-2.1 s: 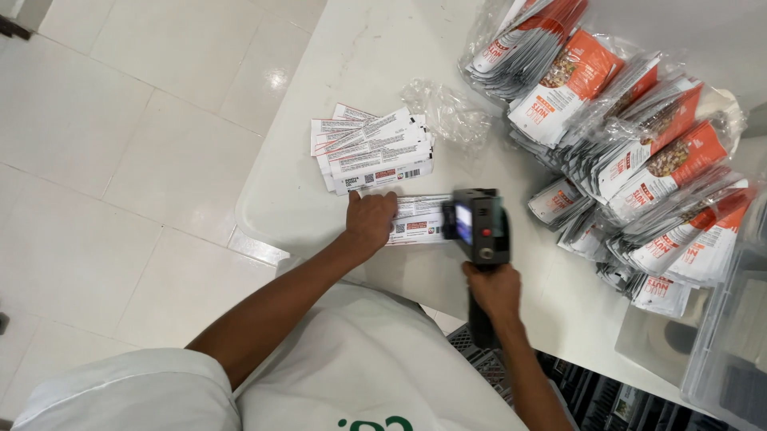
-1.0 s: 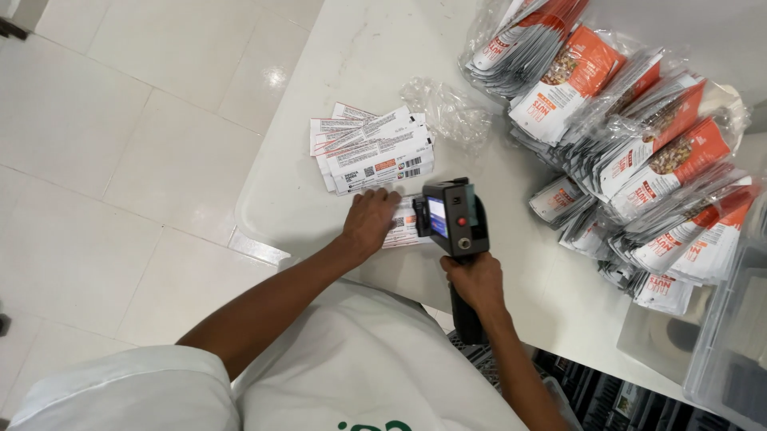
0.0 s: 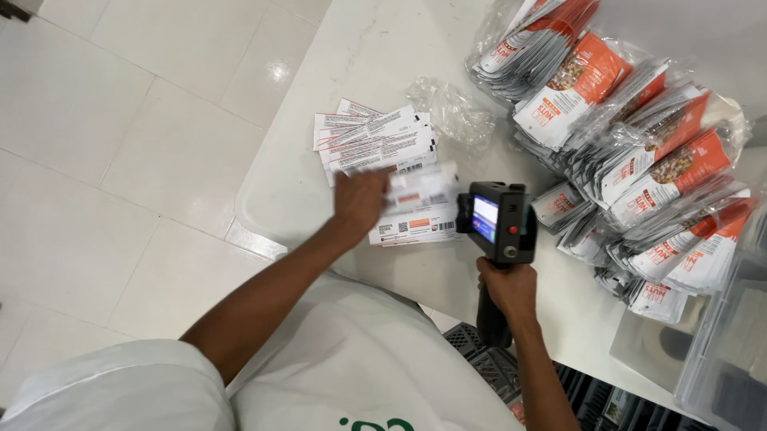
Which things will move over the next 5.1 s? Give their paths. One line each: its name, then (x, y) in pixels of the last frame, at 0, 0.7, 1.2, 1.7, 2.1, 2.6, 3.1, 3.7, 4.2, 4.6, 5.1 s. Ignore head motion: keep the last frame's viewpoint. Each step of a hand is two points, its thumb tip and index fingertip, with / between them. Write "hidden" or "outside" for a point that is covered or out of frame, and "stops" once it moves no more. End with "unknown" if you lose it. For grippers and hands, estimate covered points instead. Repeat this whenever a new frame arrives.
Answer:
black handheld inkjet printer: (499, 225) (468, 226) (481, 228) (464, 227) (453, 230) (477, 230) (491, 230) (477, 231) (494, 232) (487, 228) (458, 229)
white printed pouch: (413, 224) (383, 163) hidden hidden hidden hidden hidden hidden hidden hidden hidden
white printed pouch: hidden (406, 219) (409, 217) (384, 170) hidden hidden hidden hidden hidden hidden hidden
white printed pouch: hidden hidden hidden (409, 218) (374, 159) hidden hidden hidden hidden hidden hidden
white printed pouch: hidden hidden hidden hidden (403, 220) (392, 168) hidden hidden hidden hidden hidden
white printed pouch: hidden hidden hidden hidden hidden (407, 219) (397, 173) hidden hidden hidden hidden
white printed pouch: hidden hidden hidden hidden hidden hidden (411, 218) (396, 169) hidden hidden hidden
white printed pouch: hidden hidden hidden hidden hidden hidden hidden (410, 219) (403, 182) (390, 169) hidden
left hand: (385, 198)/(385, 197) (382, 208)/(379, 195) (391, 226)/(390, 218) (388, 223)/(387, 213) (386, 225)/(387, 205) (388, 214)/(381, 184) (370, 195)/(370, 176) (391, 214)/(384, 189) (378, 195)/(375, 183) (393, 222)/(393, 220) (390, 220)/(393, 206)
right hand: (478, 266)/(482, 274) (456, 267)/(465, 273) (467, 268)/(477, 273) (458, 266)/(467, 273) (443, 271)/(452, 275) (458, 271)/(461, 277) (469, 271)/(474, 278) (461, 272)/(466, 278) (472, 272)/(475, 277) (470, 268)/(477, 274) (449, 269)/(457, 275)

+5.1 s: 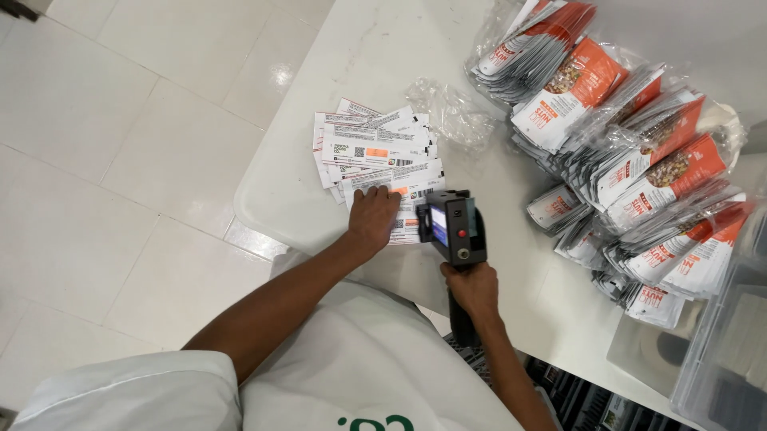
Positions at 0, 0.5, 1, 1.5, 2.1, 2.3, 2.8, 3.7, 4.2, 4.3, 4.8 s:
black handheld inkjet printer: (455, 230) (518, 242) (523, 261) (476, 263) (493, 277) (442, 256) (468, 265) (459, 261) (448, 257) (472, 265) (456, 259)
white printed pouch: hidden (423, 221) (426, 233) (394, 179) hidden hidden hidden hidden hidden hidden hidden
white printed pouch: hidden hidden hidden (409, 229) (416, 206) (386, 176) hidden hidden hidden hidden hidden
white printed pouch: hidden hidden hidden hidden hidden (404, 226) (403, 179) hidden hidden hidden hidden
white printed pouch: hidden hidden hidden hidden hidden hidden hidden (410, 228) (388, 170) (388, 170) hidden
white printed pouch: hidden hidden hidden hidden hidden hidden hidden hidden (406, 228) (412, 229) (390, 178)
left hand: (389, 221)/(391, 207) (409, 249)/(423, 200) (395, 230)/(398, 217) (394, 208)/(399, 186) (389, 208)/(389, 198) (390, 232)/(395, 215) (380, 204)/(386, 184) (387, 230)/(389, 220) (386, 229)/(389, 220) (386, 230)/(389, 226) (384, 224)/(390, 217)
right hand: (446, 270)/(454, 276) (489, 279)/(490, 286) (489, 295)/(490, 301) (449, 298)/(450, 306) (455, 302)/(454, 311) (422, 289)/(424, 297) (440, 296)/(438, 307) (437, 292)/(441, 300) (428, 288)/(430, 297) (445, 294)/(450, 304) (435, 290)/(437, 301)

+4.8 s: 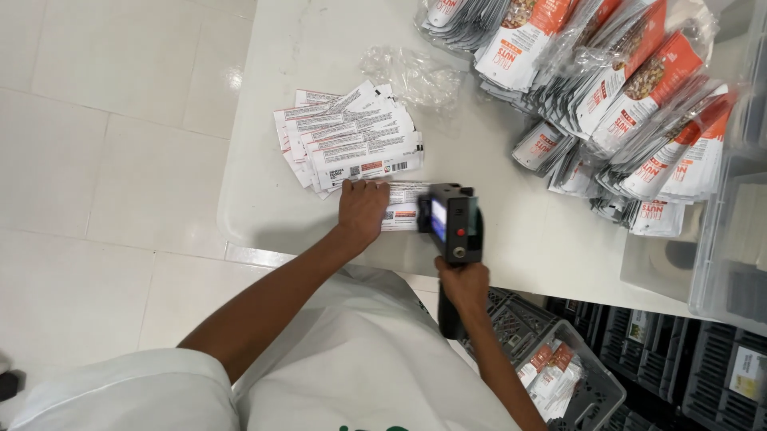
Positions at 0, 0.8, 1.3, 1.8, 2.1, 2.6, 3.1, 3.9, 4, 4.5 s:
black handheld inkjet printer: (454, 226) (483, 228) (487, 232) (479, 229) (444, 230) (459, 231) (483, 232) (450, 231) (473, 231) (460, 228)
white printed pouch: hidden (393, 171) (368, 149) hidden hidden hidden hidden hidden hidden hidden
white printed pouch: hidden (402, 211) (405, 197) (367, 147) hidden hidden hidden hidden hidden hidden
white printed pouch: hidden hidden hidden (407, 208) (372, 163) hidden hidden hidden hidden hidden
white printed pouch: hidden hidden hidden hidden (397, 209) (382, 167) hidden hidden hidden hidden
white printed pouch: hidden hidden hidden hidden hidden (398, 212) (397, 171) hidden hidden hidden
white printed pouch: hidden hidden hidden hidden hidden hidden hidden (403, 208) (410, 207) (379, 158)
left hand: (375, 209)/(379, 201) (363, 185)/(363, 168) (376, 204)/(377, 207) (379, 212)/(381, 208) (380, 215)/(384, 199) (371, 196)/(374, 175) (362, 188)/(366, 173) (385, 216)/(388, 201) stops
right hand: (440, 261)/(445, 271) (456, 263)/(456, 272) (461, 266)/(460, 276) (459, 265)/(459, 275) (431, 268)/(432, 277) (443, 268)/(444, 279) (458, 267)/(458, 279) (438, 267)/(440, 276) (455, 266)/(460, 274) (445, 264)/(447, 275)

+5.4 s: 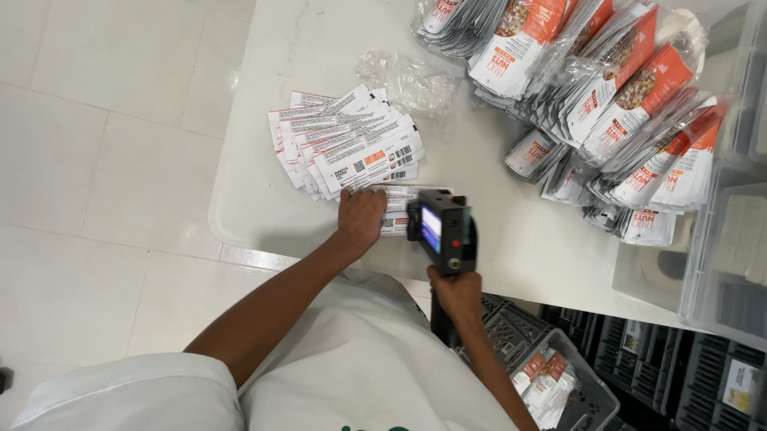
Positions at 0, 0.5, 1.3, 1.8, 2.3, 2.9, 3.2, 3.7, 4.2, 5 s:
black handheld inkjet printer: (445, 235) (465, 234) (438, 238) (438, 237) (451, 235) (503, 240) (473, 232) (472, 219) (447, 218) (482, 222)
fanned pile of white pouches: (344, 140) (344, 140) (344, 140) (344, 140) (344, 140) (344, 140) (352, 126) (345, 127) stops
white printed pouch: (397, 211) (383, 172) hidden hidden hidden hidden hidden hidden hidden hidden
white printed pouch: hidden hidden (393, 212) (373, 166) hidden hidden hidden hidden hidden hidden
white printed pouch: hidden hidden hidden (393, 212) (371, 163) hidden hidden hidden hidden hidden
white printed pouch: hidden hidden hidden hidden (396, 210) (405, 199) (370, 140) hidden hidden hidden
white printed pouch: hidden hidden hidden hidden hidden hidden (401, 206) (401, 206) (373, 151) hidden
white printed pouch: hidden hidden hidden hidden hidden hidden hidden hidden (397, 207) (396, 180)
left hand: (373, 218)/(376, 212) (355, 190)/(356, 176) (374, 217)/(377, 209) (378, 216)/(379, 208) (376, 209)/(373, 190) (371, 207)/(371, 207) (342, 146)/(342, 132) (379, 206)/(380, 198) (375, 209)/(377, 203) (365, 189)/(368, 182)
right hand: (431, 272)/(433, 280) (445, 269)/(447, 279) (421, 273)/(425, 282) (425, 273)/(427, 280) (436, 271)/(437, 283) (473, 275)/(472, 282) (451, 271)/(452, 281) (455, 256)/(461, 264) (428, 258)/(439, 264) (455, 260)/(457, 268)

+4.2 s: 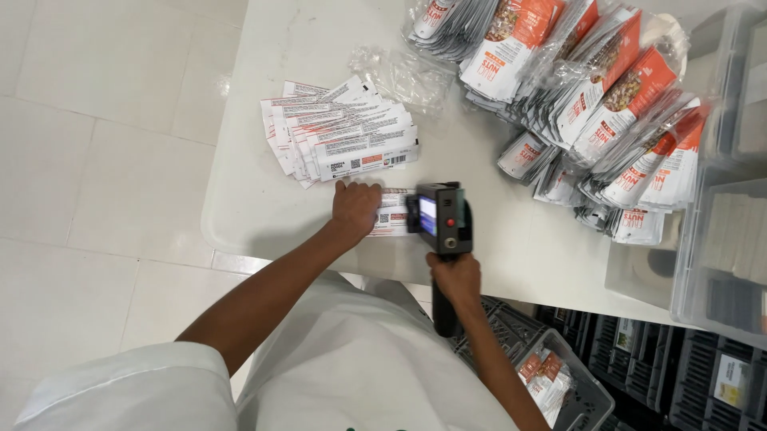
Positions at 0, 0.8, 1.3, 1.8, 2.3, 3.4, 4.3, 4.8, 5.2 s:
black handheld inkjet printer: (442, 220) (476, 224) (472, 222) (460, 222) (447, 223) (443, 224) (447, 220) (465, 222) (467, 220)
white printed pouch: (392, 211) (390, 184) (365, 160) hidden hidden hidden hidden hidden hidden
white printed pouch: hidden (395, 217) (395, 206) (370, 165) hidden hidden hidden hidden hidden
white printed pouch: hidden hidden hidden (396, 211) (368, 164) hidden hidden hidden hidden
white printed pouch: hidden hidden hidden hidden hidden hidden (386, 212) (378, 165) (363, 152)
left hand: (369, 213)/(371, 206) (359, 193)/(362, 186) (368, 207)/(371, 205) (366, 211)/(369, 206) (366, 212)/(371, 204) (367, 217)/(368, 208) (366, 198)/(365, 182) (350, 184)/(350, 168) (368, 209)/(372, 208)
right hand: (425, 261)/(435, 266) (451, 262)/(453, 270) (449, 260)/(453, 269) (443, 260)/(449, 267) (433, 262)/(440, 268) (430, 262)/(437, 268) (430, 260)/(440, 266) (442, 261)/(449, 268) (448, 259)/(456, 267)

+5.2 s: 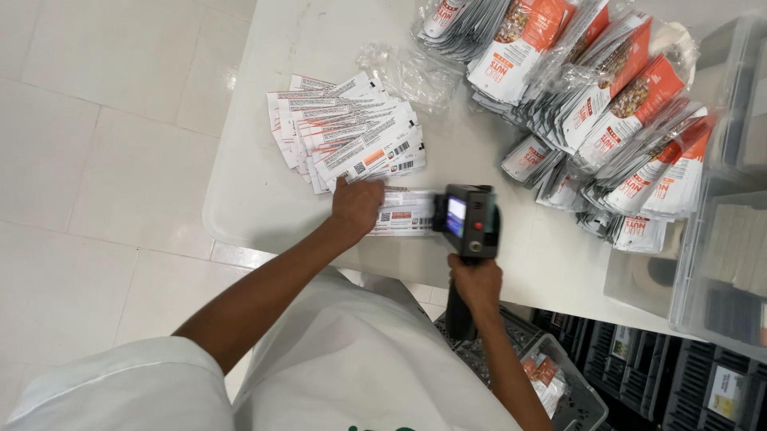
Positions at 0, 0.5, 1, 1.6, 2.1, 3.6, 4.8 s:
black handheld inkjet printer: (469, 223) (448, 222) (433, 225) (437, 229) (434, 229) (486, 238) (454, 232)
white printed pouch: (399, 211) (364, 169) hidden hidden hidden hidden hidden
white printed pouch: hidden (395, 214) (372, 167) hidden hidden hidden hidden
left hand: (370, 207)/(374, 207) (372, 212)/(373, 203) (370, 215)/(372, 201) (368, 217)/(371, 206) (367, 219)/(371, 199) (361, 192)/(360, 185) (366, 225)/(373, 217)
right hand: (448, 261)/(455, 269) (431, 261)/(441, 267) (422, 265)/(429, 271) (425, 267)/(433, 273) (424, 266)/(426, 276) (461, 275)/(461, 284) (442, 266)/(447, 276)

